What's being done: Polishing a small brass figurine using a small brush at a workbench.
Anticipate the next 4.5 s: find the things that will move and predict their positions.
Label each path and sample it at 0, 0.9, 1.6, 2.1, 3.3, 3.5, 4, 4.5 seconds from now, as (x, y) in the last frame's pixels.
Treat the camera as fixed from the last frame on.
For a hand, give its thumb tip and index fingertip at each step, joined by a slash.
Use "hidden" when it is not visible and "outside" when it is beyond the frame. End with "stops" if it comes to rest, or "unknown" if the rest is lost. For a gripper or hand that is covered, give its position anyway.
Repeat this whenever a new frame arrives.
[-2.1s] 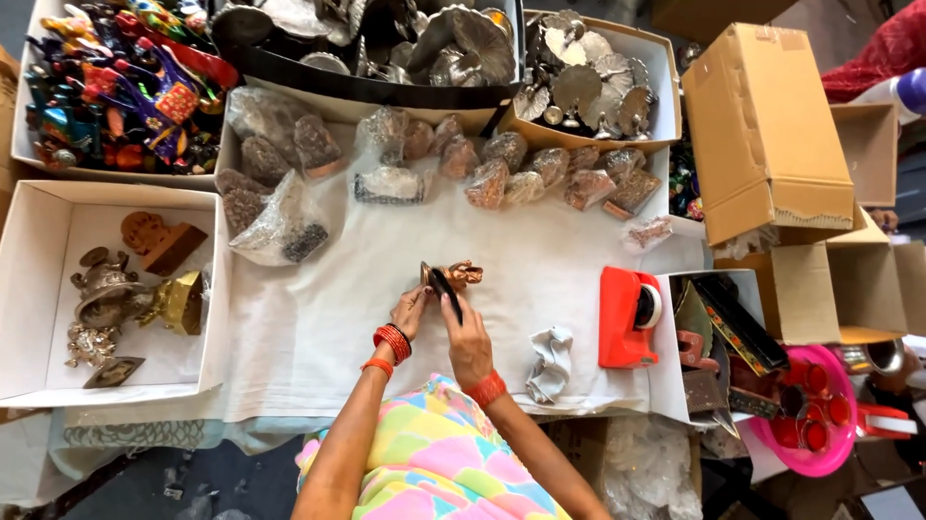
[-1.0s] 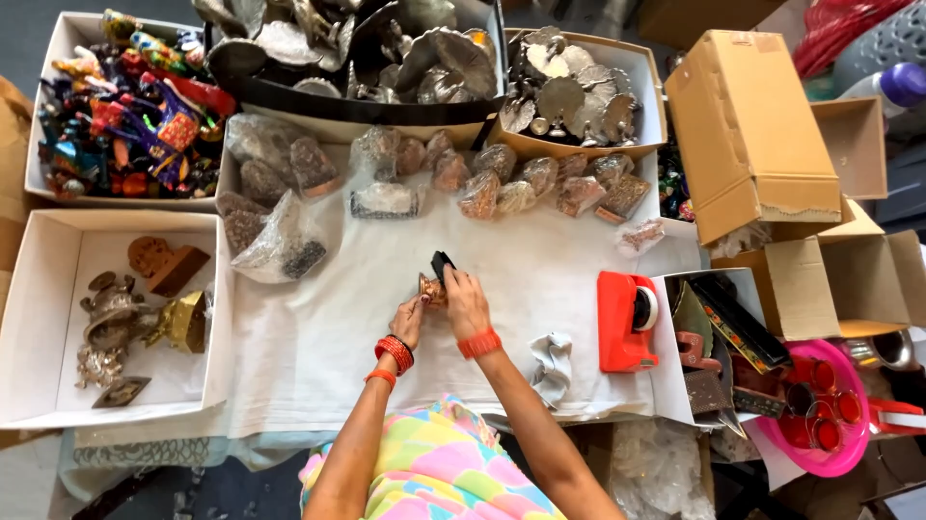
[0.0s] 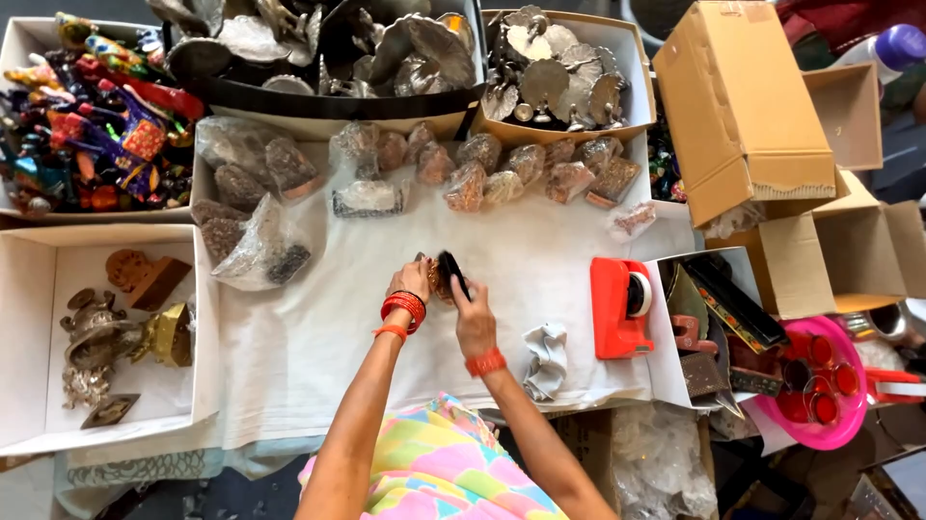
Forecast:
small copper-toned brass figurine: (435, 279) (437, 278) (438, 284) (442, 301) stops
small black brush: (454, 276) (448, 257) (451, 287) (467, 271) (472, 286) (469, 295) (469, 281) (470, 279)
left hand: (426, 259)/(427, 276) (426, 253)/(427, 271) (422, 268)/(427, 282) (423, 301)/(436, 311) (423, 301)/(435, 315) (417, 299)/(433, 305) (421, 301)/(434, 314) (423, 302)/(433, 313)
right hand: (467, 306)/(455, 278) (452, 288)/(447, 255) (456, 314)/(452, 291) (472, 289)/(468, 269) (474, 302)/(482, 281) (466, 316)/(473, 294) (472, 300)/(473, 279) (475, 297)/(476, 276)

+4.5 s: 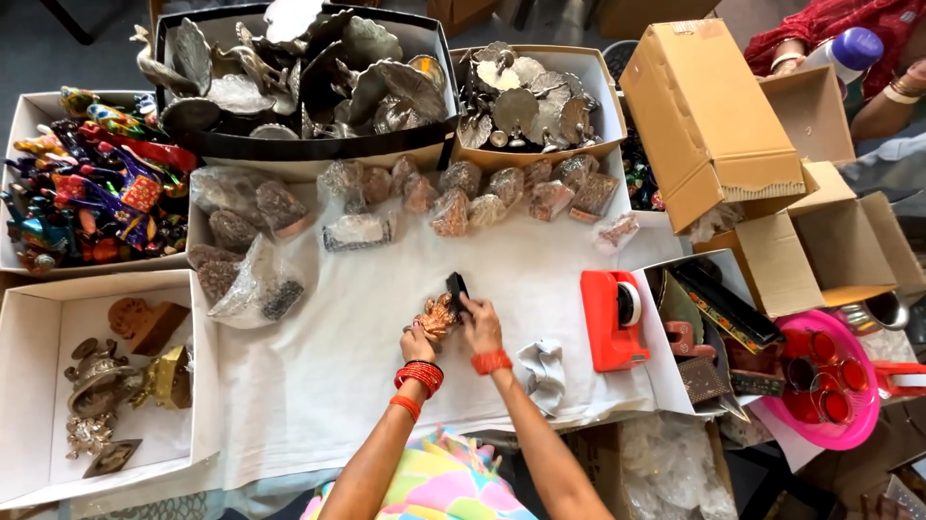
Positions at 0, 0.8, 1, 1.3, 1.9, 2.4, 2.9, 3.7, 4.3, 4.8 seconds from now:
small copper-toned brass figurine: (434, 318) (430, 318) (439, 326) (436, 329) (434, 337) (427, 342) (425, 342) (422, 346) (423, 313) (409, 321)
small black brush: (457, 295) (437, 281) (459, 311) (461, 316) (450, 319) (467, 352) (456, 341) (458, 360) (425, 311) (410, 294)
left hand: (414, 322)/(425, 332) (415, 316)/(424, 324) (420, 318)/(426, 329) (426, 311)/(426, 325) (420, 317)/(419, 327) (409, 338)/(411, 331) (408, 337)/(409, 334) (403, 339)/(406, 342) (397, 308)/(414, 313) (399, 317)/(412, 321)
right hand: (464, 312)/(463, 291) (450, 297)/(438, 278) (471, 336)/(462, 311) (473, 335)/(466, 314) (468, 337)/(459, 316) (484, 373)/(472, 354) (478, 363)/(459, 343) (479, 382)/(462, 359) (439, 338)/(424, 311) (418, 316)/(411, 290)

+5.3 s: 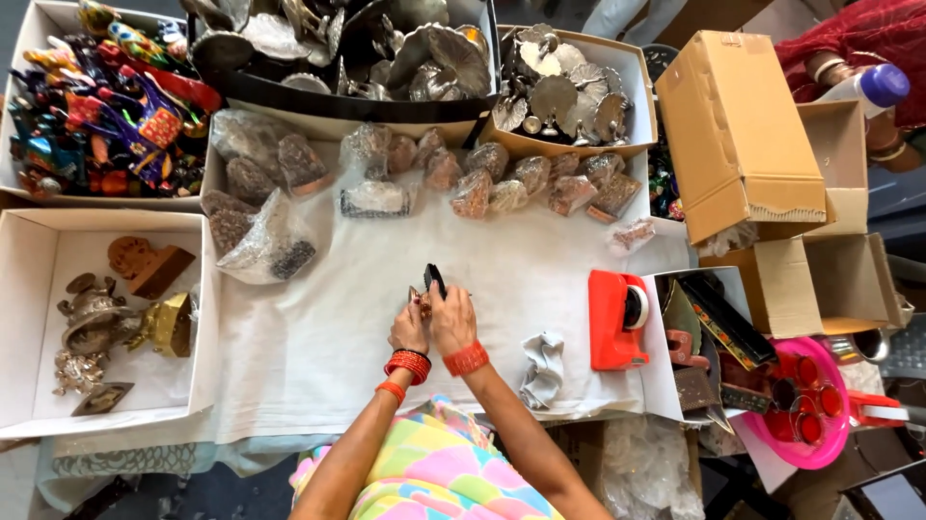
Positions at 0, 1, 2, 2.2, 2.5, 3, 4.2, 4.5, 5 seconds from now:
small copper-toned brass figurine: (422, 303) (438, 300) (439, 301) (440, 301) (439, 304) (440, 308) (448, 316) (432, 316) (453, 311)
small black brush: (434, 283) (442, 308) (456, 324) (453, 332) (451, 332) (478, 322) (449, 327) (435, 290) (439, 307)
right hand: (434, 306)/(434, 281) (454, 338)/(442, 311) (449, 332)/(434, 312) (476, 345)/(474, 322) (470, 349)/(465, 328) (482, 347)/(488, 322) (454, 360)/(452, 335) (441, 306)/(437, 287) (450, 339)/(441, 312)

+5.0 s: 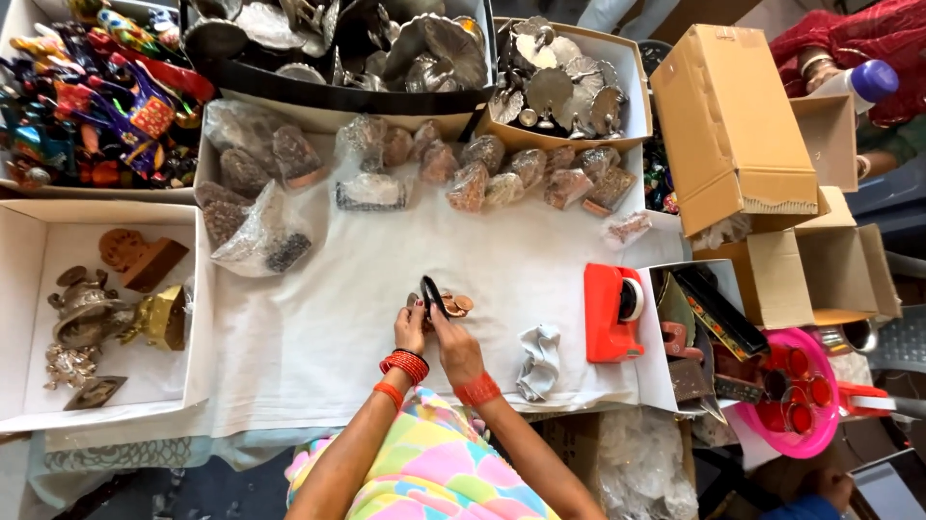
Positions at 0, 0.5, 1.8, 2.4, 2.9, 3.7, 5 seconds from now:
small copper-toned brass figurine: (447, 305) (445, 305) (448, 319) (430, 305) (420, 307) (429, 302) (428, 301)
small black brush: (433, 300) (438, 331) (444, 323) (452, 317) (430, 276) (435, 288) (442, 267)
right hand: (444, 333)/(435, 305) (449, 363)/(440, 338) (461, 351)/(446, 327) (464, 342)/(461, 324) (447, 296)/(437, 276) (456, 319)/(443, 291) (458, 285)/(448, 269)

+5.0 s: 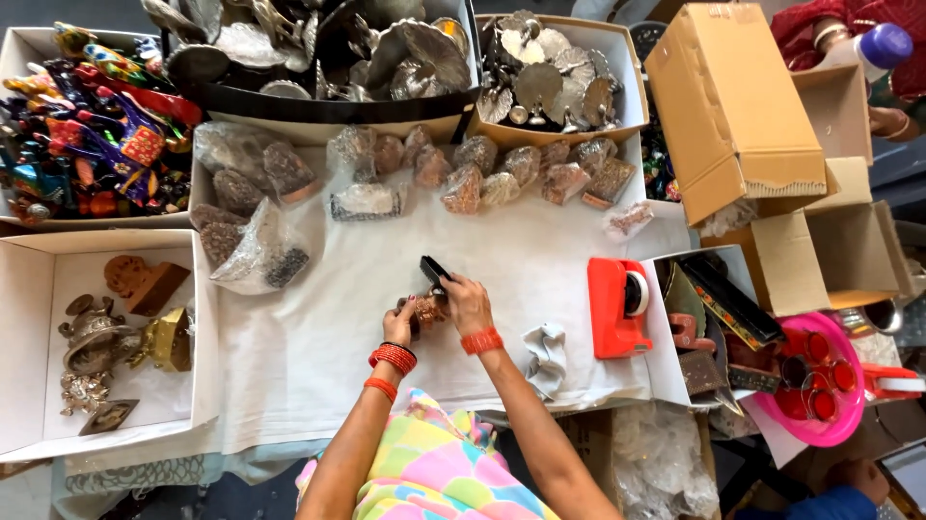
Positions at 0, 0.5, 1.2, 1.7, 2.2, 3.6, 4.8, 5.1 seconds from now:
small black brush: (435, 274) (444, 285) (447, 278) (458, 315) (445, 292) (437, 308) (419, 288) (448, 317)
left hand: (411, 297)/(416, 307) (412, 298)/(413, 307) (412, 297)/(414, 308) (414, 297)/(415, 308) (411, 294)/(413, 305) (414, 305)/(407, 308) (425, 315)/(425, 309) (427, 311)/(429, 310)
right hand: (453, 292)/(442, 277) (457, 305)/(448, 288) (463, 302)/(450, 280) (471, 345)/(463, 325) (459, 316)/(450, 296) (453, 337)/(440, 316) (431, 307)/(424, 290) (465, 347)/(454, 322)

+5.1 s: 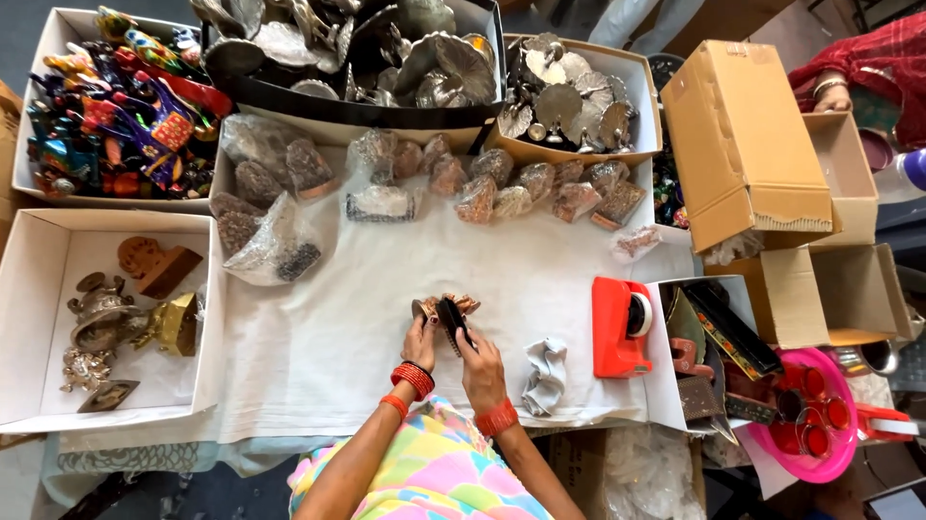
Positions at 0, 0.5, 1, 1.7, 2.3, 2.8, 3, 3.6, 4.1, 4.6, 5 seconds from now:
small black brush: (454, 324) (429, 290) (438, 298) (433, 295) (450, 315) (451, 314) (446, 305) (464, 316) (444, 298) (448, 291) (463, 315)
right hand: (470, 354)/(460, 328) (440, 310)/(431, 295) (449, 322)/(439, 302) (446, 319)/(436, 296) (466, 346)/(452, 321) (467, 345)/(454, 319) (462, 332)/(452, 309) (477, 346)/(471, 321) (470, 333)/(455, 302) (458, 303)/(455, 289) (487, 350)/(472, 320)

